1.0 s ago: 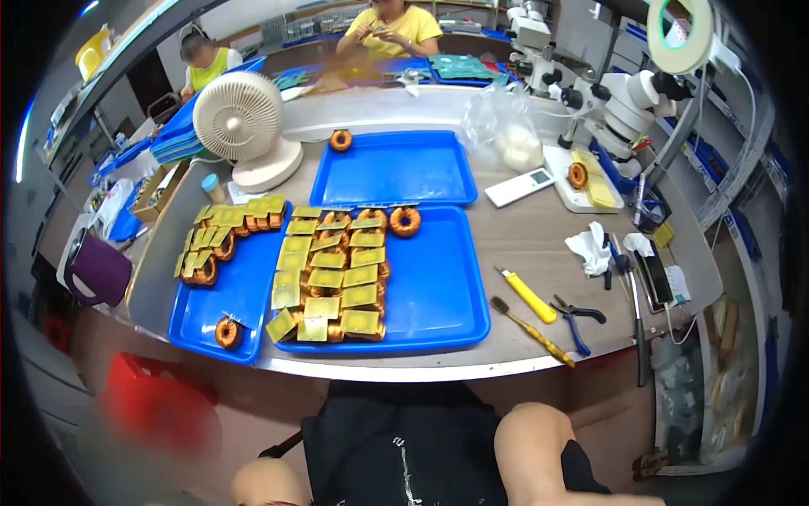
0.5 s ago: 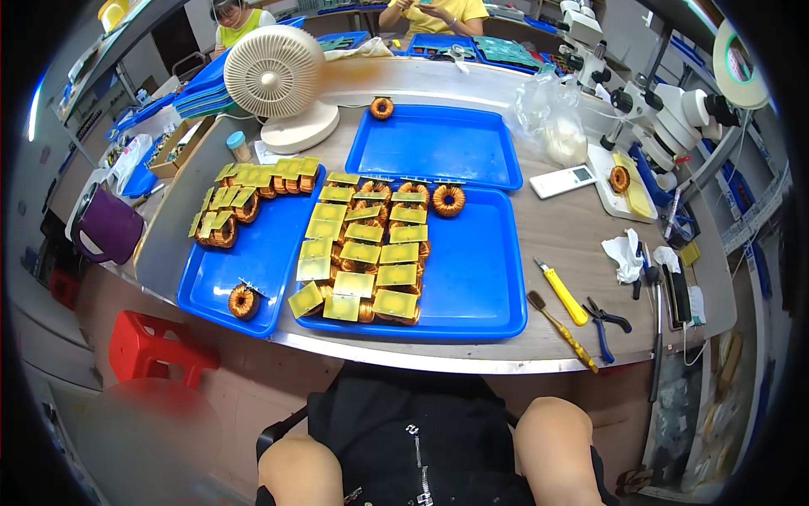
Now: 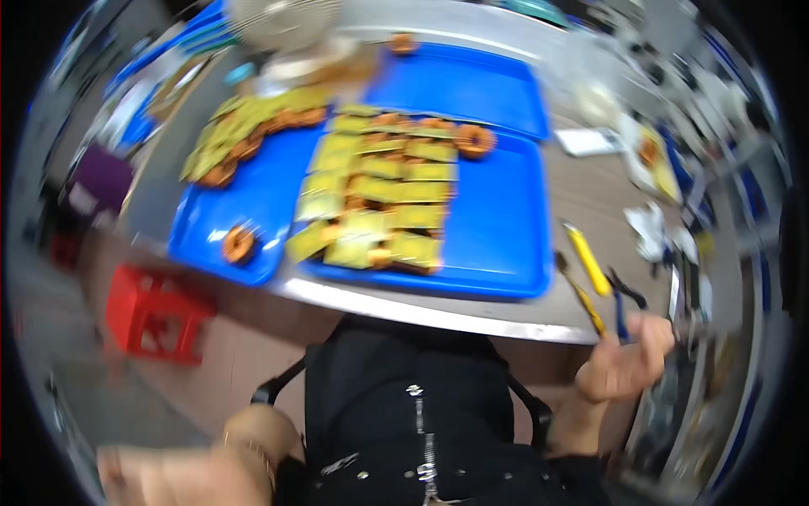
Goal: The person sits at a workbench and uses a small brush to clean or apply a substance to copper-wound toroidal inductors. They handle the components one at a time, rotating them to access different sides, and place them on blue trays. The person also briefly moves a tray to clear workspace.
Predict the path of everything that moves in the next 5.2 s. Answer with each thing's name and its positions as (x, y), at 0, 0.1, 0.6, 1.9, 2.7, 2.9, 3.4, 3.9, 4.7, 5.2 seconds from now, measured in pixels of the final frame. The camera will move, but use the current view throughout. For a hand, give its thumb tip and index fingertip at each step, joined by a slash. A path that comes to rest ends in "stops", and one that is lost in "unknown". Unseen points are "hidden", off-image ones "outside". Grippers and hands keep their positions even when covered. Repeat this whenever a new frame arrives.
copper toroidal inductor with yellow base plate: (240, 243) (240, 243) (233, 252) (379, 367) (388, 367) (373, 372) (381, 365) (378, 361) (392, 374) (394, 378)
small yellow-brown brush: (582, 296) (582, 296) (598, 292) (468, 371) (454, 397) (475, 345) (461, 356) (468, 342) (465, 402) (490, 376)
left hand: (175, 500)/(133, 475) (184, 358)/(159, 335) (250, 269)/(226, 232) (350, 386)/(380, 326) (360, 373)/(388, 314) (352, 383)/(375, 312) (346, 354)/(395, 328) (340, 355)/(381, 314) (347, 354)/(403, 318) (349, 363)/(407, 322)
right hand: (614, 357)/(643, 340) (591, 295)/(611, 278) (601, 309)/(594, 309) (474, 363)/(478, 359) (455, 383)/(464, 383) (478, 356)/(488, 351) (470, 362)/(472, 362) (469, 370)/(478, 360) (469, 403)/(479, 388) (496, 378)/(506, 365)

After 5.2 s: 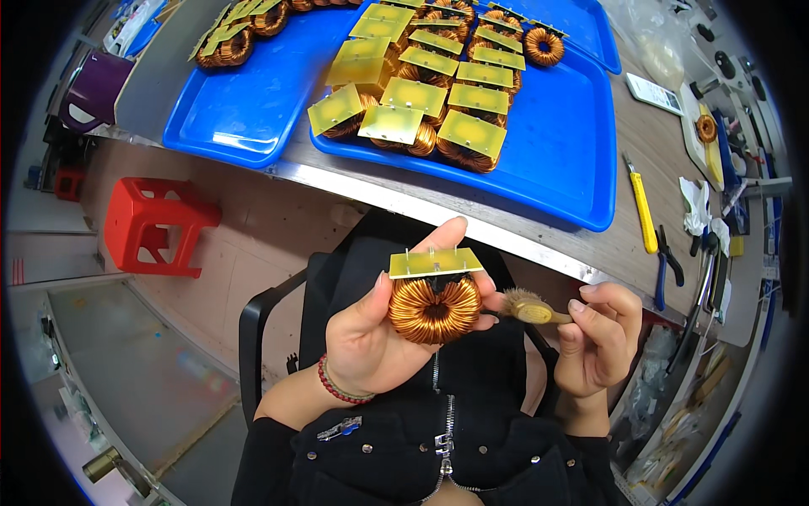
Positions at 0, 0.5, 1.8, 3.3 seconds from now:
copper toroidal inductor with yellow base plate: (435, 299) (438, 293) (422, 283) (558, 92)
small yellow-brown brush: (554, 316) (547, 312) (554, 264) (710, 276)
left hand: (377, 268)/(459, 224) (383, 266)/(445, 220) (389, 251)/(444, 236) (529, 98)/(565, 76)
right hand: (555, 321)/(572, 306) (545, 317)/(563, 301) (551, 277)/(564, 258) (698, 277)/(714, 274)

